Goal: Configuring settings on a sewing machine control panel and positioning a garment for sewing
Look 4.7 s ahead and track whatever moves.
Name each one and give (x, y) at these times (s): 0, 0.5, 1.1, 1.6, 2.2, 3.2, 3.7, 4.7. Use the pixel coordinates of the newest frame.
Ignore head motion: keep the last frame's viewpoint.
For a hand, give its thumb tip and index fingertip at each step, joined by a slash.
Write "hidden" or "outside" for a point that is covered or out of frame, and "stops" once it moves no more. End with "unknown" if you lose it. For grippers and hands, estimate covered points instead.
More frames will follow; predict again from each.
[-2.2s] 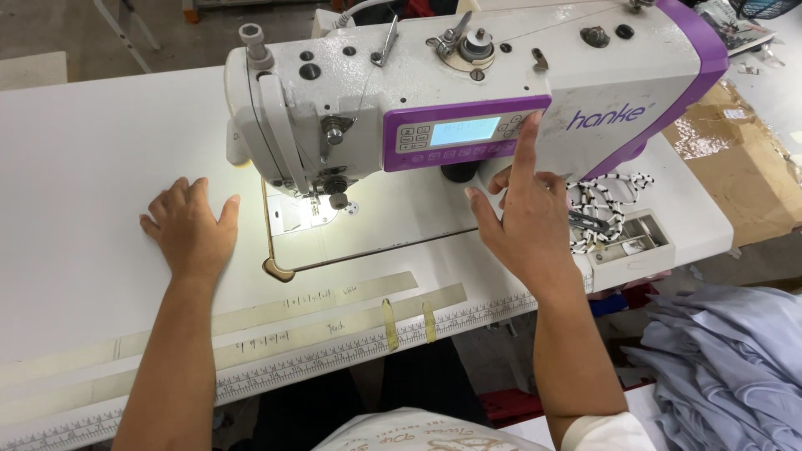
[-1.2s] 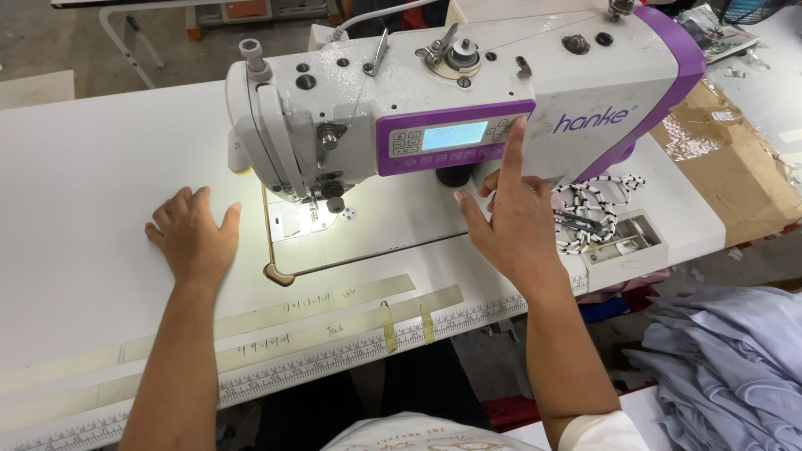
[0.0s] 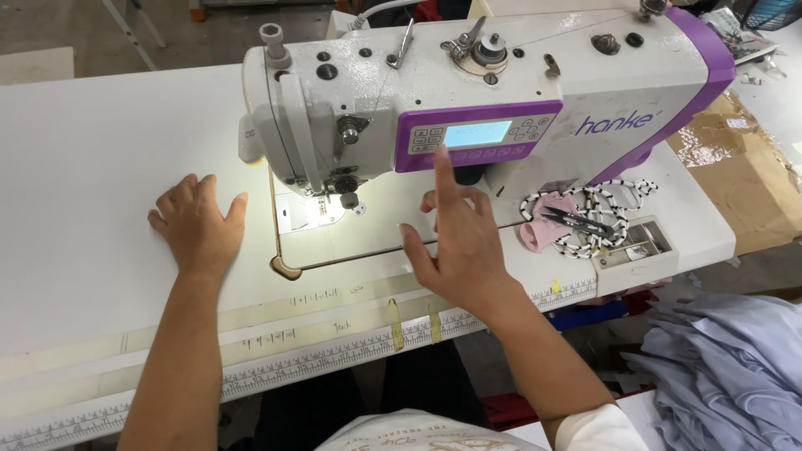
right hand: (406, 223)/(447, 151) (388, 213)/(423, 141) (387, 223)/(423, 144) (387, 218)/(422, 142) (389, 220)/(424, 142) (387, 218)/(423, 142) (456, 205)/(533, 140) (467, 199)/(530, 139)

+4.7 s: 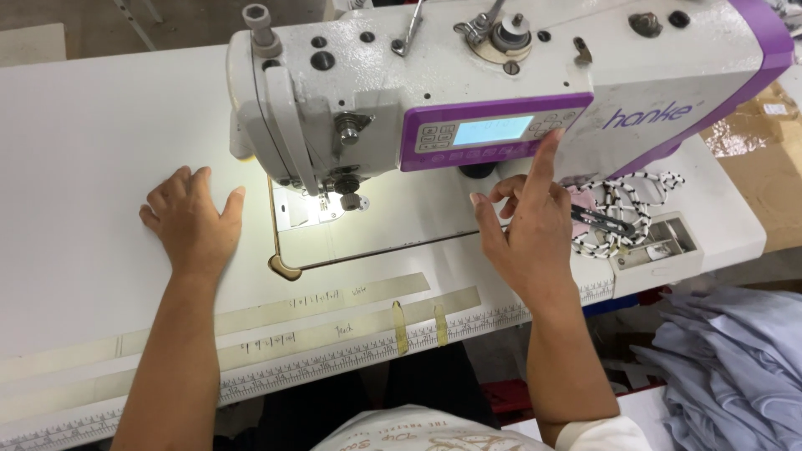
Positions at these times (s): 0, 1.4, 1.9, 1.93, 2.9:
right hand: (480, 199)/(554, 135) (483, 205)/(558, 135) (489, 193)/(577, 120) (488, 193)/(576, 120) (411, 247)/(472, 164)

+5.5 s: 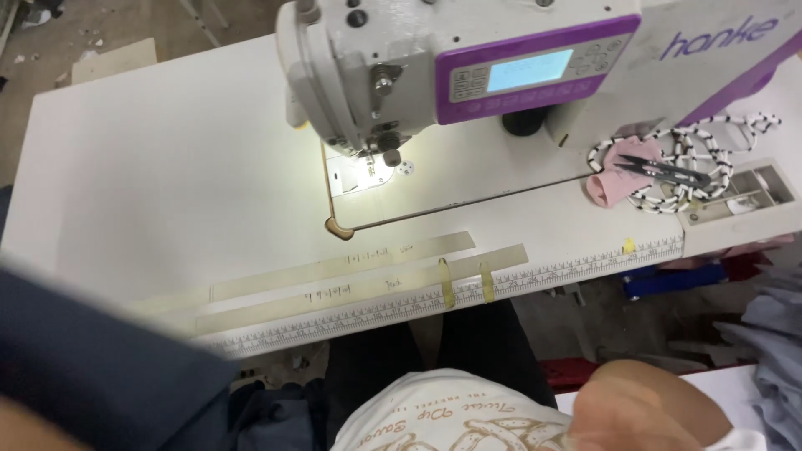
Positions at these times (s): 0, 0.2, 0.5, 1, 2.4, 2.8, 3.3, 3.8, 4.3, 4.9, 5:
dark blue-grey shirt: hidden hidden (191, 252) (202, 257) (157, 259) (147, 246) (139, 258) (188, 256) (166, 248) (169, 260) (179, 253)
right hand: (520, 405)/(511, 391) (587, 425)/(569, 398) (515, 420)/(516, 402) (450, 328)/(472, 273) (491, 294)/(486, 262) (478, 258)/(490, 231) (486, 254)/(497, 227) (446, 179)/(482, 93) (407, 219)/(426, 140) (372, 268)/(369, 212) (377, 270)/(375, 217)

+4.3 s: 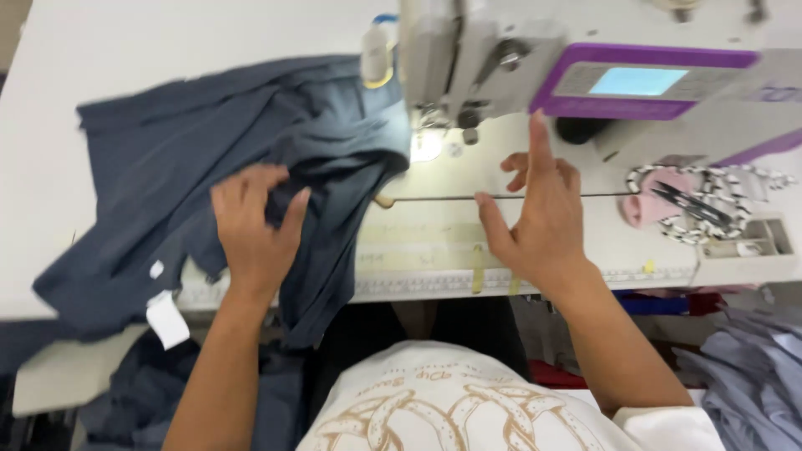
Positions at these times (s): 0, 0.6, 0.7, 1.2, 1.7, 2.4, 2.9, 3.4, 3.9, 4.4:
dark blue-grey shirt: (219, 175) (233, 188) (232, 183) (184, 158) (190, 156) (216, 163) (231, 160) (231, 153) (228, 155) (235, 155)
left hand: (315, 194)/(292, 178) (391, 265)/(393, 243) (332, 229)/(321, 200) (318, 256)/(301, 209) (332, 241)/(347, 214) (419, 254)/(417, 243) (421, 246)/(410, 236) (425, 245)/(407, 242) (417, 238)/(404, 242) (415, 237)/(406, 237)
right hand: (480, 197)/(535, 123) (426, 238)/(435, 183) (427, 242)/(436, 189) (400, 260)/(399, 208) (403, 253)/(406, 192) (497, 158)/(580, 80) (487, 154)/(571, 84) (492, 162)/(574, 85) (502, 167)/(588, 88) (596, 155)/(708, 92)

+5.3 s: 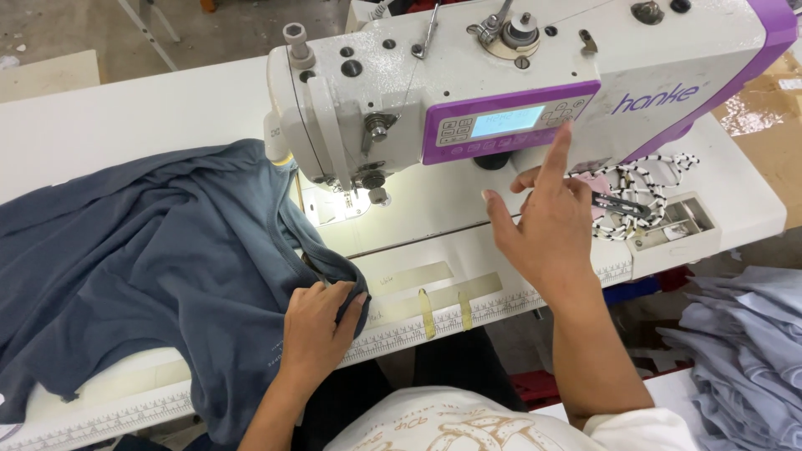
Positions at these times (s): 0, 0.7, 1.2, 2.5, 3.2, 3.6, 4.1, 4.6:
left hand: (361, 297)/(354, 298) (361, 297)/(354, 298) (364, 298)/(355, 298) (363, 294)/(357, 292) (389, 286)/(379, 287) (385, 287)/(376, 285) stops
right hand: (490, 195)/(563, 127) (410, 206)/(453, 134) (397, 198)/(448, 135) (452, 235)/(486, 172) (437, 262)/(437, 228) stops

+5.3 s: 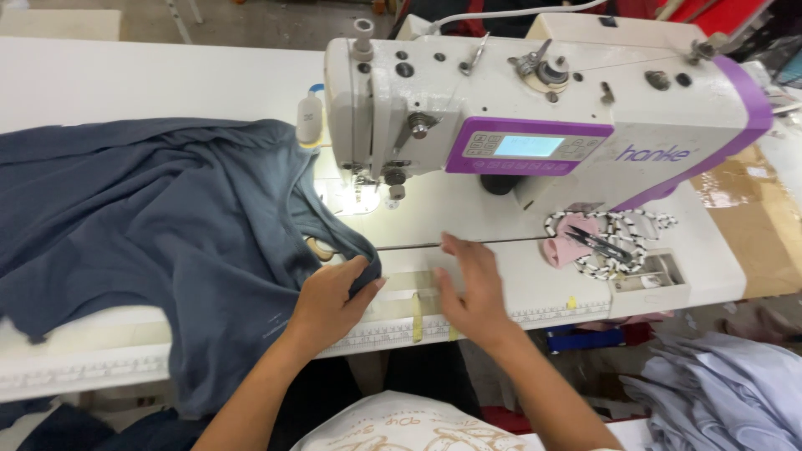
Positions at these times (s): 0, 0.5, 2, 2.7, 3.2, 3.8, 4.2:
dark blue-grey shirt: (160, 228) (163, 225) (179, 228) (177, 229) (171, 234) (175, 235) (168, 237)
right hand: (441, 273)/(446, 239) (556, 325)/(576, 295) (515, 205)/(585, 152) (510, 200)/(582, 151) (508, 208)/(584, 154) (447, 247)/(501, 176) (433, 241)/(484, 168)

